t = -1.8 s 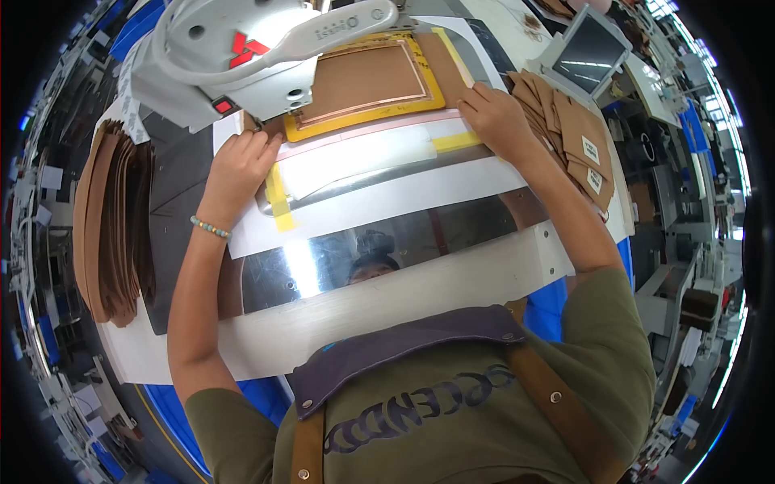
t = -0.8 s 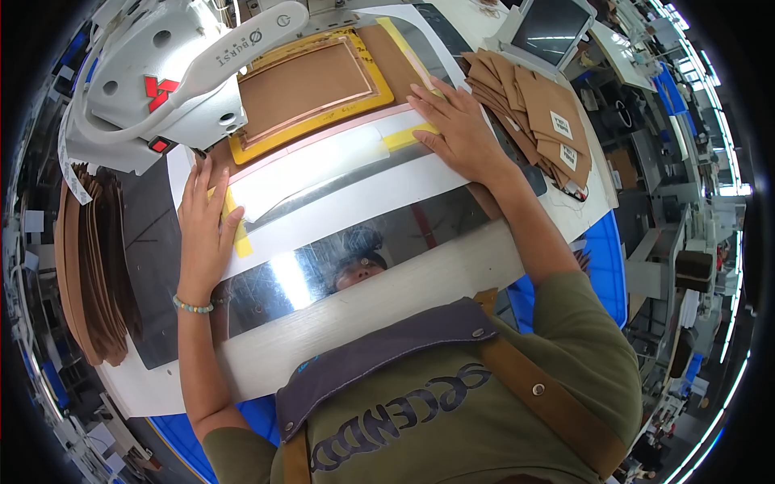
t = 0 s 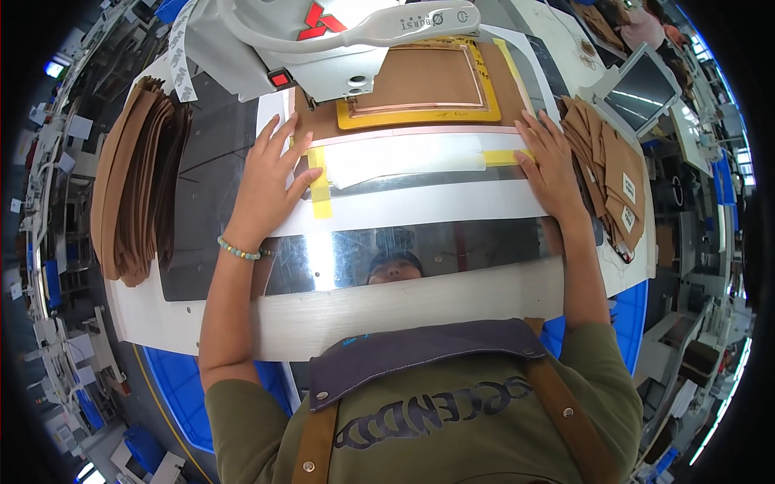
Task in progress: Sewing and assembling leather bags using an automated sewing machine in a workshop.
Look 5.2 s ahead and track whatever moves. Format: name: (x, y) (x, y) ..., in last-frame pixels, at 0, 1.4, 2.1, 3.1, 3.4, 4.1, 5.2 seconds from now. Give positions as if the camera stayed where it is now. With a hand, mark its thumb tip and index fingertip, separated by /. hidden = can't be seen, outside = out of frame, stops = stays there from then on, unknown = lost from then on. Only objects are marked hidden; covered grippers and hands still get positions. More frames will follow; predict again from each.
large brown leather panel: (406, 82) (417, 86) (441, 74) (484, 79) (486, 79) (481, 79) (453, 160)
brown pocket piece with white label: (622, 173) (573, 99) (411, 76) (417, 76) (418, 73) (416, 70) (445, 139)
left hand: (313, 171)/(311, 132) (292, 138)/(295, 111) (340, 98)/(355, 86) (335, 87)/(351, 70) (316, 91)/(340, 71) (320, 91)/(335, 72) outside
right hand: (520, 154)/(522, 124) (596, 116)/(593, 109) (395, 100)/(383, 95) (381, 111)/(360, 111) (381, 110)/(360, 108) (378, 107)/(358, 109) (445, 79)/(439, 66)

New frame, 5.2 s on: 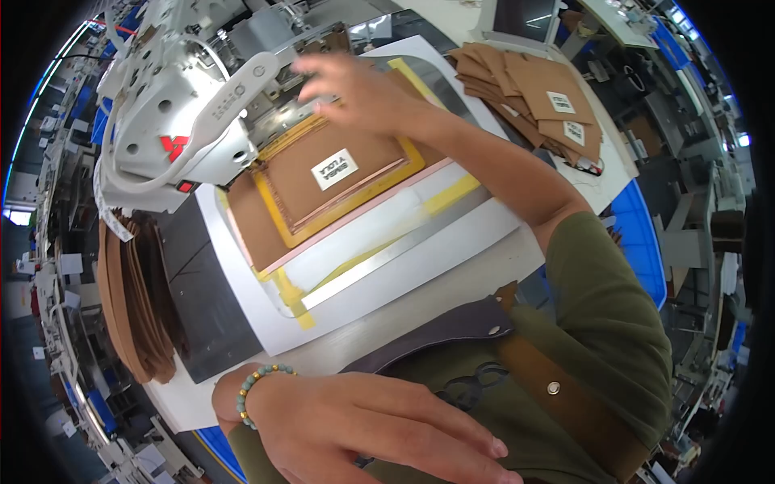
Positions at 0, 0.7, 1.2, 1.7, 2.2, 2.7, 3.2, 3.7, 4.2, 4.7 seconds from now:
large brown leather panel: (252, 220) (252, 220) (241, 208) (236, 213) (221, 225) (209, 236) (192, 260) (177, 277) (274, 213) (265, 195)
brown pocket piece with white label: (329, 167) (329, 167) (336, 161) (333, 164) (324, 167) (307, 178) (282, 198) (253, 215) (246, 218) (238, 221)
left hand: outside (340, 242)/(358, 204) (317, 206)/(310, 172) (321, 201)/(311, 170) (319, 199)/(305, 168) (299, 198)/(286, 178) (318, 195)/(313, 169) (299, 196)/(294, 172) (260, 217)/(262, 199) (284, 243)/(287, 215)
right hand: (328, 104)/(317, 95) (397, 111)/(379, 100) (381, 136)/(359, 123) (391, 133)/(371, 122) (393, 130)/(368, 120) (371, 139)/(347, 131) (342, 155)/(323, 147) (323, 164)/(303, 159) (343, 163)/(325, 162) (329, 215)/(298, 219)

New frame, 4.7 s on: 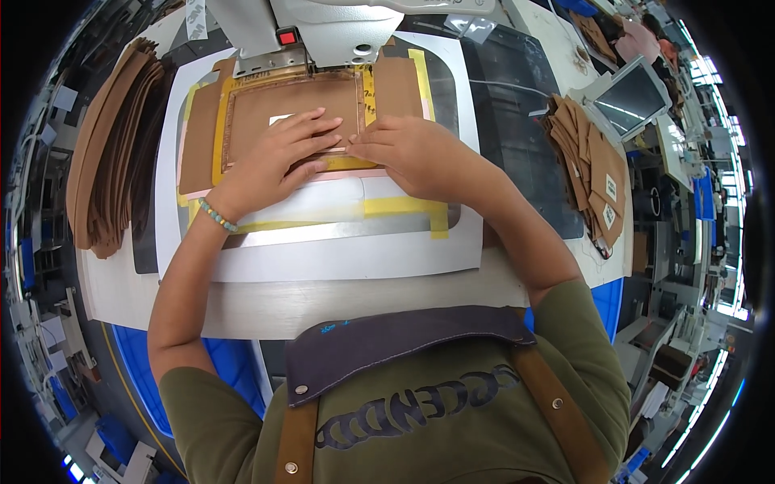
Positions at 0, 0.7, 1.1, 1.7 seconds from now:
large brown leather panel: (397, 97) (397, 89) (398, 78) (398, 70)
brown pocket piece with white label: (291, 115) (289, 102) (287, 82) (303, 66)
left hand: (319, 164)/(338, 138) (326, 165)/(346, 131) (330, 136)/(345, 109) (312, 90)/(323, 79)
right hand: (385, 161)/(352, 147) (383, 160)/(356, 145) (379, 146)/(354, 129) (455, 385)/(412, 408)

